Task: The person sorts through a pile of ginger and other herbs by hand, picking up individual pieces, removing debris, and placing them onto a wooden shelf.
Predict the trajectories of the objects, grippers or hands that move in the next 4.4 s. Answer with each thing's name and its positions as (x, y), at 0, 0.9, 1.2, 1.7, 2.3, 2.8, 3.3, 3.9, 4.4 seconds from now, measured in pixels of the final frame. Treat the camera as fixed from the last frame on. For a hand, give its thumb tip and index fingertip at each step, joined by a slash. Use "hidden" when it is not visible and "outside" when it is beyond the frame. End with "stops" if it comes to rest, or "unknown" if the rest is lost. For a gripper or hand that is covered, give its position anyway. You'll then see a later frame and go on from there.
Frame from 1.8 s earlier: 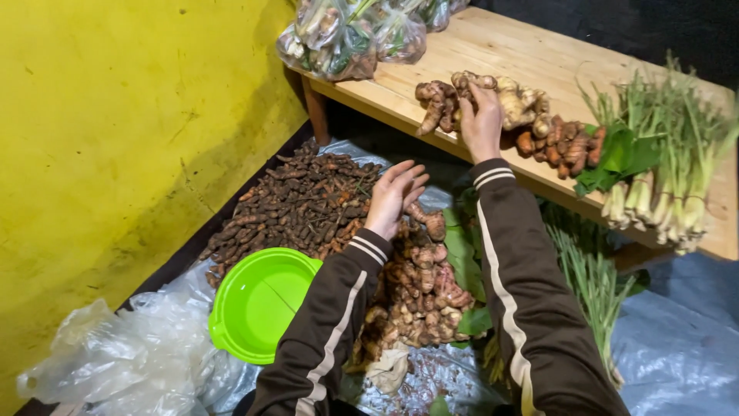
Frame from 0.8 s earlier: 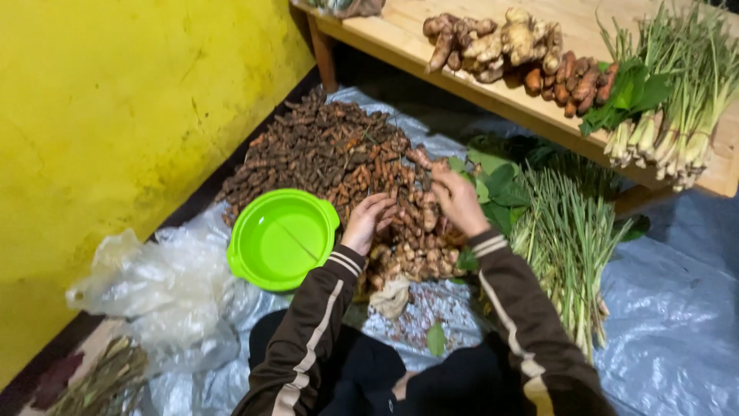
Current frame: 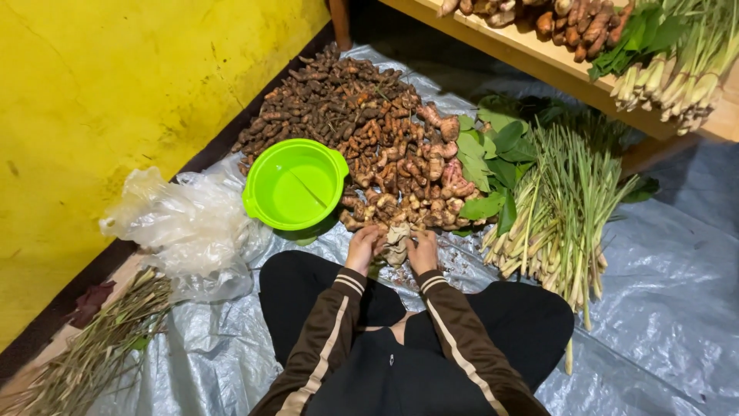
beige wiping cloth: (396, 243) (443, 242) (450, 245) (475, 205) (449, 212) (480, 217) (478, 228) (443, 259) (446, 245)
large knobbly brown galangal root: (435, 168) (435, 162) (435, 158) (439, 186) (421, 228) (426, 224) (428, 233) (415, 245) (408, 236)
left hand: (377, 230)/(377, 225) (443, 177)/(423, 154) (439, 179)/(434, 153) (438, 210)/(420, 182) (428, 244)/(416, 220) (408, 247)/(409, 225) (407, 257)/(410, 232) (407, 233)/(415, 241) (405, 247)/(400, 231)
right hand: (407, 239)/(411, 234) (454, 240)/(453, 234) (461, 241)/(458, 236) (484, 202)/(478, 189) (451, 213)/(453, 191) (476, 219)/(474, 205) (465, 234)/(458, 240) (468, 242)/(472, 250) (453, 247)/(458, 237)

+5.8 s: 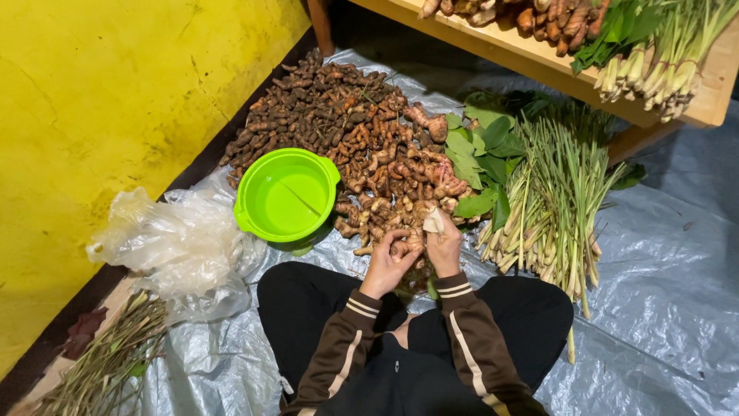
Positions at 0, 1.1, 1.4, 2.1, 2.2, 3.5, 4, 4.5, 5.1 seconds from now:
beige wiping cloth: (434, 222) (453, 215) (424, 228) (428, 226) (430, 225) (464, 188) (465, 189) (452, 206) (448, 223)
large knobbly brown galangal root: (409, 244) (412, 252) (403, 233) (403, 228) (402, 229) (391, 248) (387, 253) (377, 243) (372, 244)
pinkish galangal root: (448, 180) (448, 180) (448, 180) (448, 180) (448, 180) (445, 176) (444, 182) (422, 221) (411, 231)
left hand: (418, 256)/(410, 233) (412, 254)/(410, 232) (394, 235)/(391, 217) (399, 239)/(389, 215) (400, 238)/(391, 215) (389, 239)/(384, 238) (396, 243)/(393, 246) (396, 234)/(389, 221) (398, 230)/(394, 239)
right hand: (428, 220)/(427, 203) (449, 205)/(450, 200) (418, 225)/(415, 226) (421, 220)/(419, 225) (423, 219)/(421, 224) (450, 186)/(467, 182) (453, 185)/(468, 182) (436, 212)/(442, 201) (460, 210)/(456, 199)

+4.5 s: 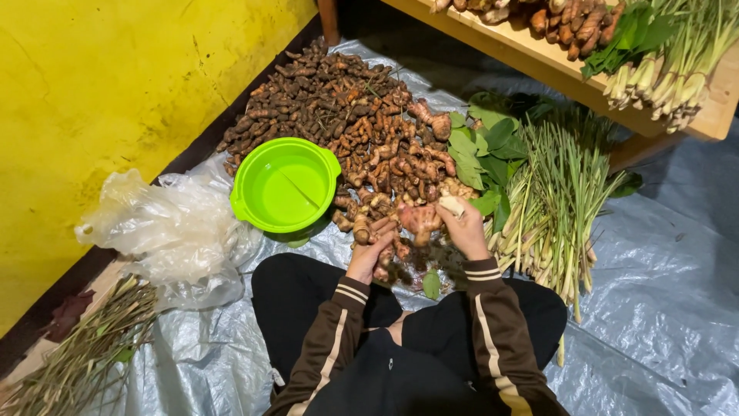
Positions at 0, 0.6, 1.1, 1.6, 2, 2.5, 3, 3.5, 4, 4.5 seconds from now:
beige wiping cloth: (451, 206) (447, 222) (412, 227) (433, 214) (445, 219) (427, 228) (409, 231) (416, 236) (426, 230) (440, 223)
pinkish galangal root: (420, 220) (409, 229) (401, 237) (411, 239) (415, 238) (408, 239) (397, 240) (398, 247) (406, 251) (410, 258)
left hand: (394, 231)/(388, 218) (397, 227)/(392, 236) (398, 233)/(388, 241) (405, 243)/(397, 238) (406, 240)/(399, 242) (401, 236)/(389, 233) (404, 248)/(394, 231) (404, 237)/(389, 250) (393, 244)/(392, 236) (398, 252)/(396, 238)
right hand: (435, 211)/(441, 201) (459, 211)/(456, 199) (410, 226)/(411, 217) (436, 214)/(438, 207) (453, 214)/(448, 210) (423, 228)/(424, 209) (407, 233)/(408, 221) (413, 232)/(416, 219) (419, 229)/(420, 220) (444, 220)/(438, 232)

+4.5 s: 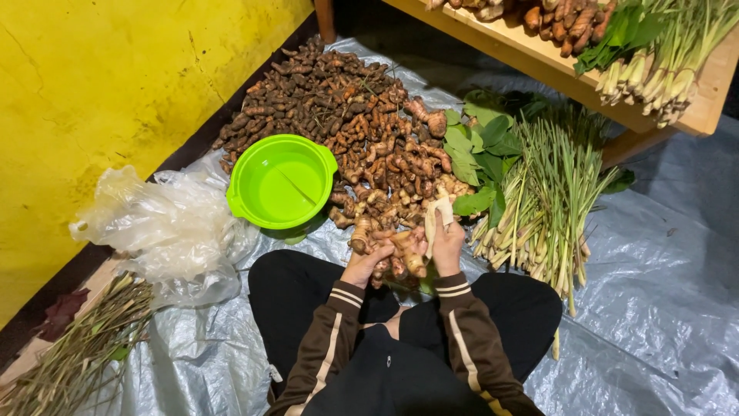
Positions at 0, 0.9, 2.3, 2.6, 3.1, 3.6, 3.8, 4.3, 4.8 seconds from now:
large knobbly brown galangal root: (366, 239) (372, 241) (389, 250) (365, 237) (362, 237) (360, 237) (361, 236) (356, 228) (361, 222)
pinkish galangal root: (408, 251) (413, 247) (425, 245) (410, 231) (404, 226) (395, 220) (398, 220) (397, 219) (397, 214)
left hand: (396, 245)/(393, 231) (402, 250)/(396, 234) (407, 259)/(400, 251) (395, 234)/(391, 235) (391, 226)/(387, 230) (395, 220)/(388, 230) (394, 222)/(387, 230) (385, 215)/(378, 220) (387, 211)/(379, 217)
right hand: (441, 214)/(435, 225) (430, 215)/(428, 223) (438, 214)/(437, 223) (435, 221)/(422, 218) (439, 214)/(435, 214) (421, 222)/(426, 219) (423, 218)/(435, 213) (426, 223)/(427, 218) (407, 232)/(413, 214)

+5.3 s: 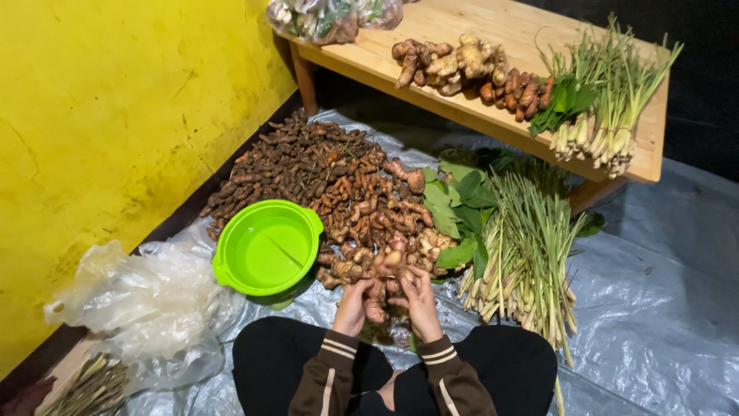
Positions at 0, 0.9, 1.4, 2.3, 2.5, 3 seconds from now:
large knobbly brown galangal root: (367, 283) (364, 277) (360, 275) (361, 258) (365, 252) (367, 230)
pinkish galangal root: (390, 272) (386, 269) (401, 264) (410, 220) (380, 231) (382, 206)
left hand: (379, 275)/(380, 277) (369, 269)/(368, 264) (345, 264)/(337, 259) (365, 257)/(347, 245) (373, 252)/(355, 234) (374, 229)/(362, 210)
right hand: (405, 278)/(408, 267) (394, 274)/(396, 264) (412, 270)/(414, 254) (421, 230)/(413, 229) (395, 240)/(393, 239) (397, 212)/(390, 209)

